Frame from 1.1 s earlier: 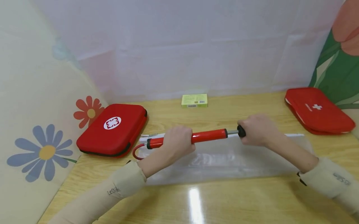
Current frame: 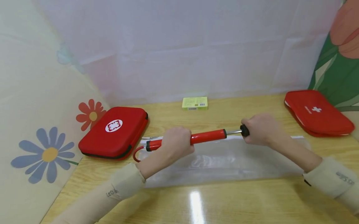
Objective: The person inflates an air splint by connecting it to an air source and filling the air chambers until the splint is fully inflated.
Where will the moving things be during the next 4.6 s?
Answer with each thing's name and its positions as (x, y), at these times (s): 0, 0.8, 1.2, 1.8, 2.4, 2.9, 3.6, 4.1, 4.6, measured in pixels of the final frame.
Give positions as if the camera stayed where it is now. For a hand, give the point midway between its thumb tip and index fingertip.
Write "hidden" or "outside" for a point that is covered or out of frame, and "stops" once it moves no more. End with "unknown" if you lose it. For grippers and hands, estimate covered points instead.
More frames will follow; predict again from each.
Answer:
red hand air pump: (196, 138) (188, 135) (192, 139) (196, 135) (195, 138) (193, 140) (201, 140) (193, 140) (198, 142)
left hand: (177, 142) (169, 140) (174, 143) (175, 139) (177, 142) (171, 144) (184, 145) (172, 144) (181, 146)
right hand: (234, 132) (235, 127) (228, 135) (227, 131) (227, 135) (228, 137) (227, 140) (232, 138) (229, 140)

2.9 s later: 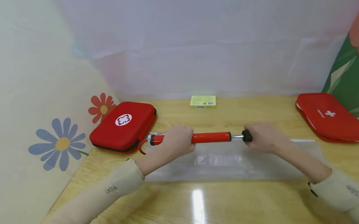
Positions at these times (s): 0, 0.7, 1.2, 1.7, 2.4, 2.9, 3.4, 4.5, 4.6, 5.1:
red hand air pump: (200, 138) (209, 138) (200, 137) (205, 140) (200, 139) (206, 141) hidden (198, 137) (200, 137) (212, 138)
left hand: (178, 141) (191, 142) (180, 141) (188, 143) (181, 142) (192, 144) unknown
right hand: (236, 137) (235, 139) (239, 137) (237, 139) (249, 135) (226, 141) unknown

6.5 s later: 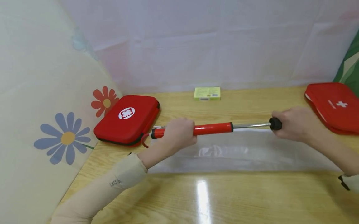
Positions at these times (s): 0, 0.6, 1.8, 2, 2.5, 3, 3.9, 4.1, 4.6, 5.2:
red hand air pump: (202, 129) (215, 133) (210, 126) (202, 123) (210, 128) (203, 125) (204, 128) (201, 132) (206, 136) (205, 133)
left hand: (182, 134) (198, 136) (189, 130) (180, 127) (189, 131) (183, 129) (182, 132) (180, 135) (190, 137) (183, 134)

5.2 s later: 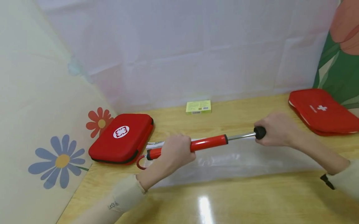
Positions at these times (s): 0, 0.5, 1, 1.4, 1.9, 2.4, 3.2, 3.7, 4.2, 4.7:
left hand: (176, 148) (189, 148) (170, 148) (182, 148) (184, 151) (178, 152) (174, 147) (187, 151) (179, 147) (186, 149)
right hand: (246, 136) (223, 145) (247, 136) (228, 140) (223, 143) (239, 142) unknown

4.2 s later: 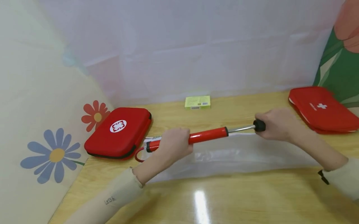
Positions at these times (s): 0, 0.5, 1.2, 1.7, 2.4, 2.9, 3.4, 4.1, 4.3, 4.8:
red hand air pump: (197, 138) (204, 139) (200, 136) (205, 137) (199, 138) (197, 136) (198, 139) (191, 138) (193, 138) (199, 142)
left hand: (179, 142) (186, 144) (183, 140) (190, 142) (181, 141) (176, 140) (181, 143) (172, 142) (174, 142) (180, 145)
right hand: (244, 129) (230, 136) (244, 130) (225, 136) (226, 134) (218, 134) (216, 135) (232, 132) (219, 133) (213, 140)

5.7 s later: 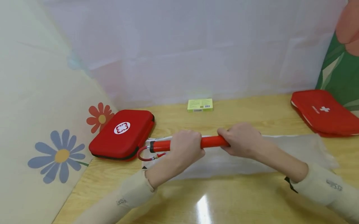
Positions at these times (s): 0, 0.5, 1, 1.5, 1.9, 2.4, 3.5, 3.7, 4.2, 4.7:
red hand air pump: (201, 142) (193, 140) (203, 144) (191, 138) (204, 142) (190, 140) (195, 139) (201, 138) (209, 143) (199, 140)
left hand: (186, 145) (174, 144) (187, 146) (173, 143) (189, 145) (173, 145) (178, 144) (185, 143) (194, 147) (182, 144)
right hand: (212, 140) (237, 135) (212, 140) unknown

